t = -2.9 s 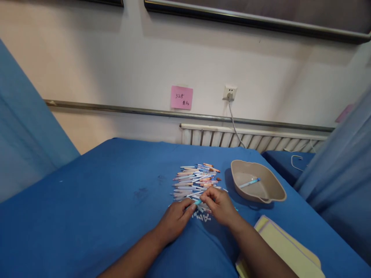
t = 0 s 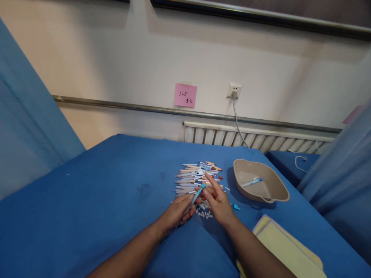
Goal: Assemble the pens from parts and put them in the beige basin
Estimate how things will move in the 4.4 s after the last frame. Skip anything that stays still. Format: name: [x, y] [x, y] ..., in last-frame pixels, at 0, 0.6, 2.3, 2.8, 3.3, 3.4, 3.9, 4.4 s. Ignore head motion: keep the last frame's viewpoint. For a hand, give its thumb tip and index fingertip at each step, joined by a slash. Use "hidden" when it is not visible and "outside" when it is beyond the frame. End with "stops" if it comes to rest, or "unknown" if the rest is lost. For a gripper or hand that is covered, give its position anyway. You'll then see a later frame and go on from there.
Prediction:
pen with teal top: [197, 196] [189, 199] hidden [256, 175] [255, 184] stops
left hand: [195, 194]/[201, 202] [195, 192]/[197, 195] unknown
right hand: [204, 191]/[203, 176] [202, 191]/[199, 189] unknown

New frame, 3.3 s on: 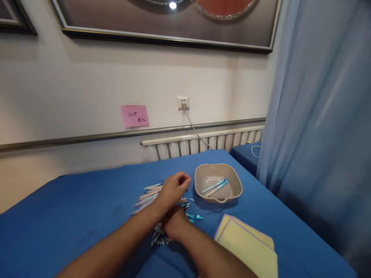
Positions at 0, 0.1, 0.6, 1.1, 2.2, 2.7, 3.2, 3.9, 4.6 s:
left hand: [191, 179]/[191, 183] [166, 193]/[166, 197] [140, 217]/[141, 221] [144, 219]/[145, 223] [152, 233]/[160, 228] [151, 238]/[155, 238] [153, 235]/[160, 232] [158, 228]/[160, 232] [152, 218]/[152, 218]
right hand: [156, 210]/[156, 207] [162, 210]/[160, 209] [180, 215]/[180, 216] [177, 238]/[178, 241] [181, 226]/[184, 228] [172, 207]/[178, 212] [172, 200]/[178, 207] stops

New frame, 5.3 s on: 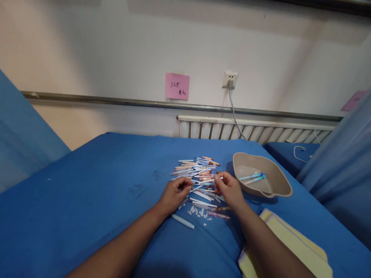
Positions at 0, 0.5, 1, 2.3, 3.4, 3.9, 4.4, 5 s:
white ink refill: [215, 179] [211, 182] [213, 184] [213, 180] [214, 180] [213, 179] [221, 173] [211, 182]
left hand: [192, 187]/[193, 187] [193, 189]/[194, 188] [199, 189]/[195, 188] [200, 190]/[197, 190] [202, 193]/[200, 200] [202, 192]/[202, 204] [201, 189]/[198, 197] [201, 191]/[199, 191]
right hand: [214, 176]/[216, 181] [210, 179]/[212, 182] [202, 187]/[203, 189] [208, 180]/[207, 183] [207, 180]/[206, 184] [207, 180]/[206, 185] [215, 175]/[211, 180] [200, 188]/[202, 191]

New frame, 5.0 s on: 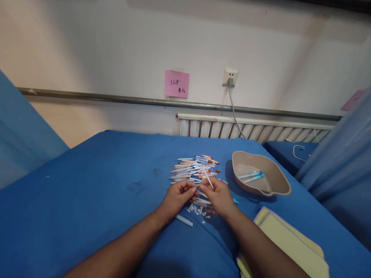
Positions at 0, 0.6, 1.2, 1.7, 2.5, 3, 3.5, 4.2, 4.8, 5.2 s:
white ink refill: [209, 180] [209, 180] [206, 180] [206, 179] [205, 183] [220, 174] [218, 176] [214, 179] [213, 179] [220, 176]
left hand: [200, 189]/[198, 189] [198, 186]/[197, 190] [200, 188]/[197, 198] [194, 181]/[193, 190] [201, 193]/[202, 193] [197, 185]/[194, 185] [198, 186]/[195, 187] [198, 186]/[196, 190] [199, 184]/[198, 194] [175, 184]/[174, 186]
right hand: [199, 186]/[201, 190] [200, 185]/[203, 190] [201, 183]/[201, 193] [203, 179]/[205, 194] [199, 185]/[201, 195] [218, 171]/[211, 181] [212, 175]/[208, 180] [205, 180]/[204, 183] [205, 180]/[204, 182] [214, 175]/[212, 177]

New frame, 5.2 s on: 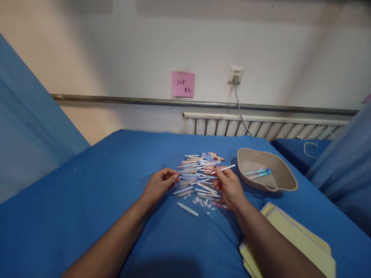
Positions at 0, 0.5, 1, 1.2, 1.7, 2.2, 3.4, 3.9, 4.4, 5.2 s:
white ink refill: [224, 169] [220, 171] [216, 174] [217, 173] [210, 177] [204, 187] [199, 175] stops
pale blue pen barrel: [188, 209] [190, 210] [191, 190] [191, 190] [193, 197] [193, 202] [191, 189] stops
translucent pink pen part: [219, 205] [219, 205] [219, 205] [219, 205] [219, 205] [219, 205] [219, 205] [215, 203] [220, 193] [219, 203]
left hand: [181, 175]/[180, 178] [193, 216]/[194, 213] [194, 191]/[193, 192] [195, 191]/[194, 192] [198, 192]/[197, 195] [200, 192]/[200, 199] [195, 186]/[196, 184] [194, 186]/[194, 184] stops
right hand: [217, 168]/[216, 171] [214, 171]/[212, 173] [210, 174]/[209, 178] [211, 174]/[209, 177] [202, 182]/[201, 186] [210, 174]/[207, 178] [222, 194]/[226, 196] [218, 205]/[221, 206] [221, 192]/[223, 195] [224, 185]/[223, 187]

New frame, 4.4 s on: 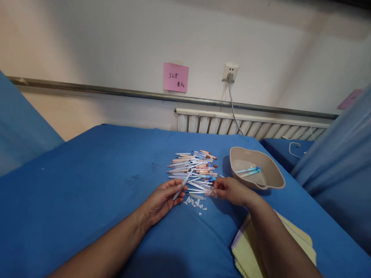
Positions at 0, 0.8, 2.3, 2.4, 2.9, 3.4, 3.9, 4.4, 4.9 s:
white ink refill: [190, 173] [189, 174] [166, 163] [168, 163] [176, 167] [178, 169] [185, 178] [191, 182] [191, 182]
pale blue pen barrel: [180, 189] [179, 190] [158, 180] [159, 178] [167, 181] [168, 182] [176, 186] [183, 190] [183, 190]
translucent pink pen part: [212, 194] [210, 203] stops
left hand: [185, 187]/[184, 183] [184, 187]/[184, 183] [162, 173]/[162, 172] [163, 174]/[163, 173] [172, 178]/[171, 175] [174, 180]/[173, 176] [181, 185]/[181, 185] [186, 190]/[185, 189] [187, 190]/[185, 189]
right hand: [213, 192]/[215, 195] [216, 185]/[215, 188] [208, 185]/[205, 186] [212, 183]/[210, 185] [218, 180]/[217, 183] [210, 179]/[206, 173] [203, 179]/[200, 173] [207, 175]/[206, 165] [205, 175]/[207, 173]

